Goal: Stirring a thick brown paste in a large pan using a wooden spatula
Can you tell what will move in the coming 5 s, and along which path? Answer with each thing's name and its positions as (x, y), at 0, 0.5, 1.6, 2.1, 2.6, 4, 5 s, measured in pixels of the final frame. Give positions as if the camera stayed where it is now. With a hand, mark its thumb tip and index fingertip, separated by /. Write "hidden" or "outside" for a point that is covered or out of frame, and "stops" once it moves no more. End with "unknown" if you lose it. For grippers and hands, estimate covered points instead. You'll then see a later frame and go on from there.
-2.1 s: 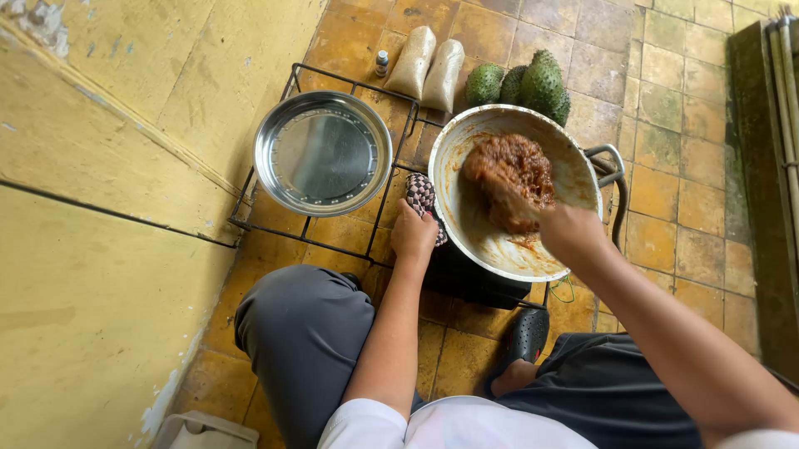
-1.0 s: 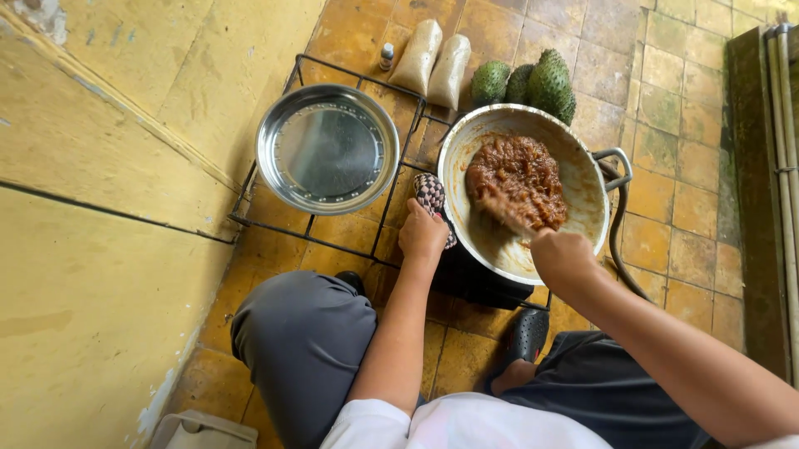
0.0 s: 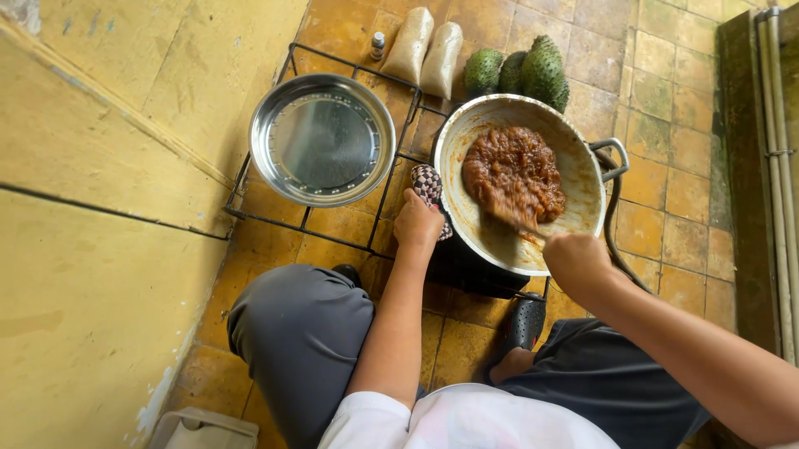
wooden spatula: (529, 228) (534, 234) (581, 217) (616, 239) (596, 184) (652, 191) (558, 238)
lump of thick brown paste: (514, 175) (514, 176) (518, 176) (516, 173) (495, 169) (492, 188) (499, 207)
left hand: (431, 206)/(416, 200) (431, 207)/(417, 200) (427, 208)/(410, 200) (423, 210)/(395, 194) (421, 218)/(389, 203) (428, 215)/(401, 200) (430, 214)/(412, 205)
right hand: (567, 259)/(568, 254) (569, 261)/(571, 257) (625, 222)/(619, 226) (626, 254)/(616, 236) (596, 194)/(602, 184) (676, 210)/(674, 180) (584, 258)/(580, 241)

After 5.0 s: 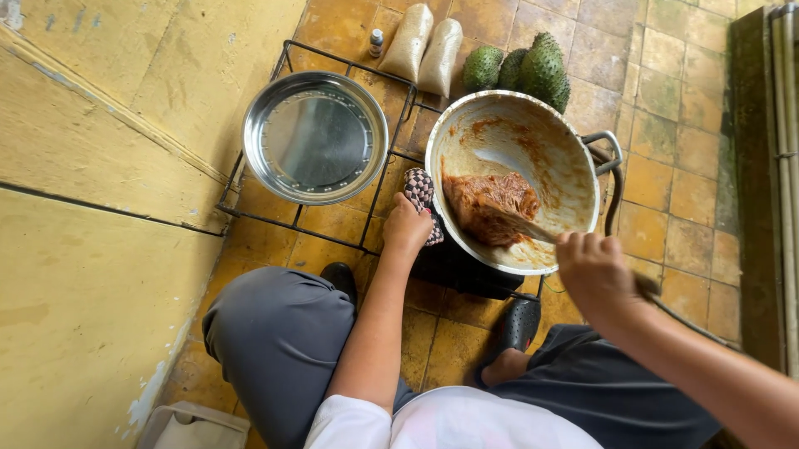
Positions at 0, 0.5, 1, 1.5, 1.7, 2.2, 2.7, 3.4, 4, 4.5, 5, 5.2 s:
wooden spatula: (549, 238) (559, 218) (531, 212) (531, 197) (587, 212) (596, 224) (568, 177) (620, 195) (640, 196) (590, 225) (487, 203) (505, 180)
lump of thick brown paste: (491, 206) (488, 199) (494, 185) (493, 186) (490, 191) (491, 187) (480, 182) (487, 188) (488, 186) (486, 186) (485, 151) (508, 140)
right hand: (575, 259)/(571, 242) (579, 222)/(588, 234) (558, 232)/(544, 218) (547, 223)/(549, 210) (604, 234)/(603, 230) (601, 237)/(607, 230) (595, 188)/(581, 166) (653, 205)/(630, 176) (658, 202)/(651, 204) (604, 236)/(602, 229) (490, 220)/(491, 232) (513, 176)/(494, 193)

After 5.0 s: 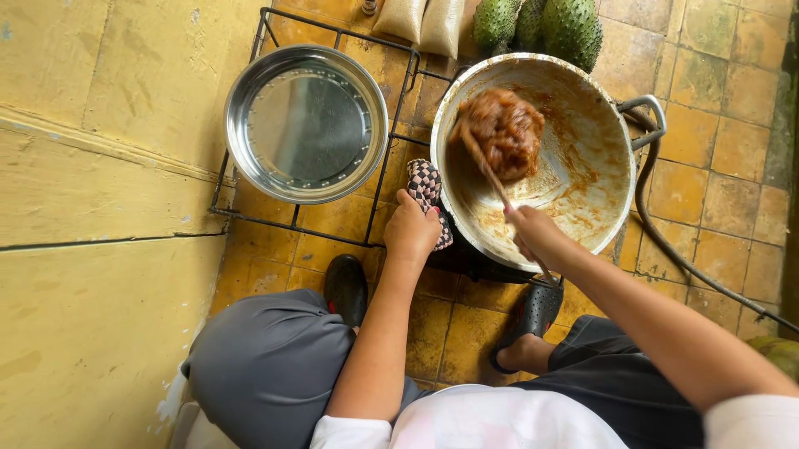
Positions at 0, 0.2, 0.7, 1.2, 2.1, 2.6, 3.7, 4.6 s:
wooden spatula: (502, 193) (523, 172) (617, 238) (585, 240) (508, 214) (519, 171) (565, 216) (627, 239)
lump of thick brown paste: (499, 133) (526, 122) (533, 157) (533, 157) (533, 157) (535, 153) (532, 168) (531, 176)
right hand: (506, 214)/(506, 226) (532, 167)/(510, 186) (633, 240)/(600, 248) (593, 241)/(568, 261) (518, 228)/(516, 238) (522, 180)/(519, 193) (573, 217)/(545, 231) (638, 238)/(658, 257)

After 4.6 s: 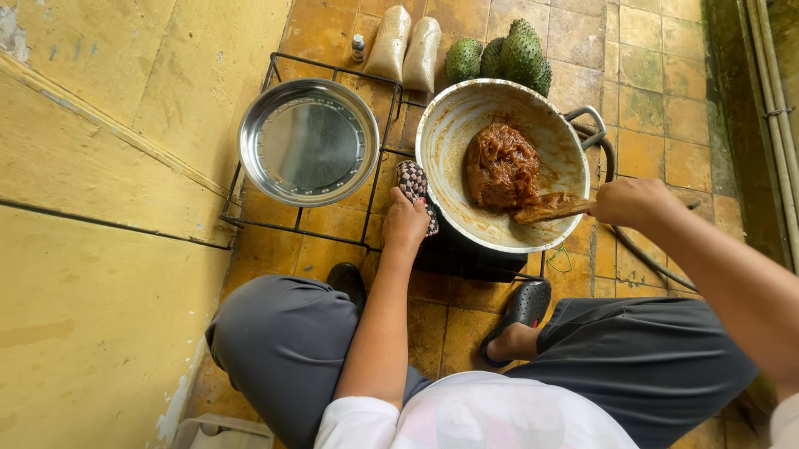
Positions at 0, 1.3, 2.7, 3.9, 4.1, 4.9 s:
wooden spatula: (587, 207) (527, 215) (479, 174) (492, 149) (511, 198) (476, 153)
right hand: (595, 204)/(614, 219) (543, 225)/(544, 235) (478, 188)/(481, 195) (492, 148)/(478, 163) (521, 195)/(500, 210) (476, 162)/(482, 179)

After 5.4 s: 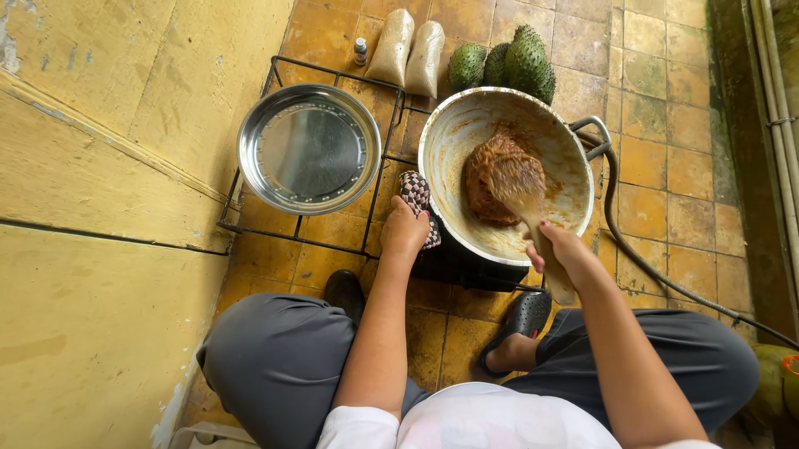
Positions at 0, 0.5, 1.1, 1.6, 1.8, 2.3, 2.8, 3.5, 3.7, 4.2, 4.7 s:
wooden spatula: (534, 222) (588, 199) (608, 196) (532, 153) (549, 189) (604, 219) (606, 184) (538, 149) (568, 189) (619, 216) (596, 192)
right hand: (541, 223)/(525, 247) (612, 211)/(611, 220) (605, 202)/(621, 214) (549, 169)/(544, 157) (567, 215)/(554, 191) (635, 234)/(606, 216) (610, 199)/(621, 195) (557, 159)/(547, 152) (591, 214)/(578, 192) (635, 221)/(631, 211) (603, 197)/(612, 208)

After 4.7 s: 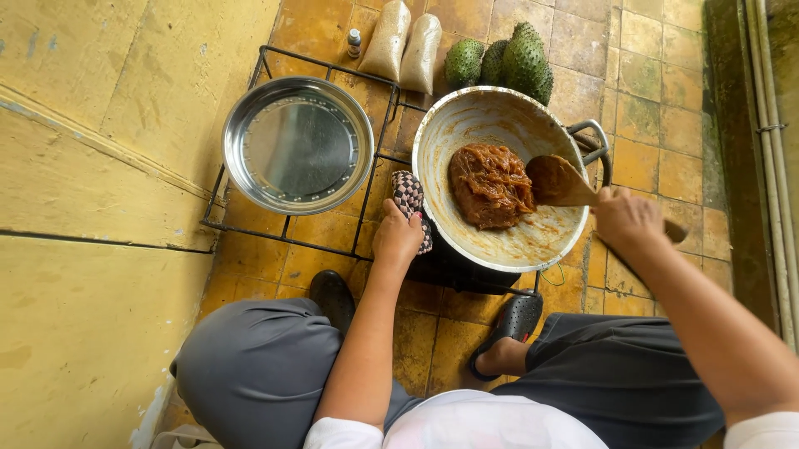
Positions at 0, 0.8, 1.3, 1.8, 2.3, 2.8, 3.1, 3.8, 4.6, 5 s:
wooden spatula: (593, 198) (487, 215) (537, 225) (599, 228) (635, 214) (545, 181) (564, 182) (551, 183) (564, 193) (548, 202)
lump of thick brown paste: (491, 185) (468, 156) (507, 161) (503, 182) (503, 182) (483, 177) (483, 177) (484, 186) (486, 181) (486, 177)
left hand: (414, 214)/(385, 201) (419, 218)/(396, 212) (415, 215)/(389, 203) (414, 211)/(389, 199) (415, 213)/(394, 210) (415, 213)/(399, 213) (415, 215)/(397, 210) (412, 220)/(389, 209) (408, 214)/(389, 207) (411, 219)/(393, 218)
right hand: (601, 203)/(609, 215) (494, 229)/(503, 241) (545, 226)/(523, 232) (616, 235)/(570, 252) (634, 218)/(662, 236) (559, 184)/(563, 187) (574, 183)/(564, 190) (564, 195)/(567, 197) (581, 198)/(583, 210) (561, 209)/(562, 219)

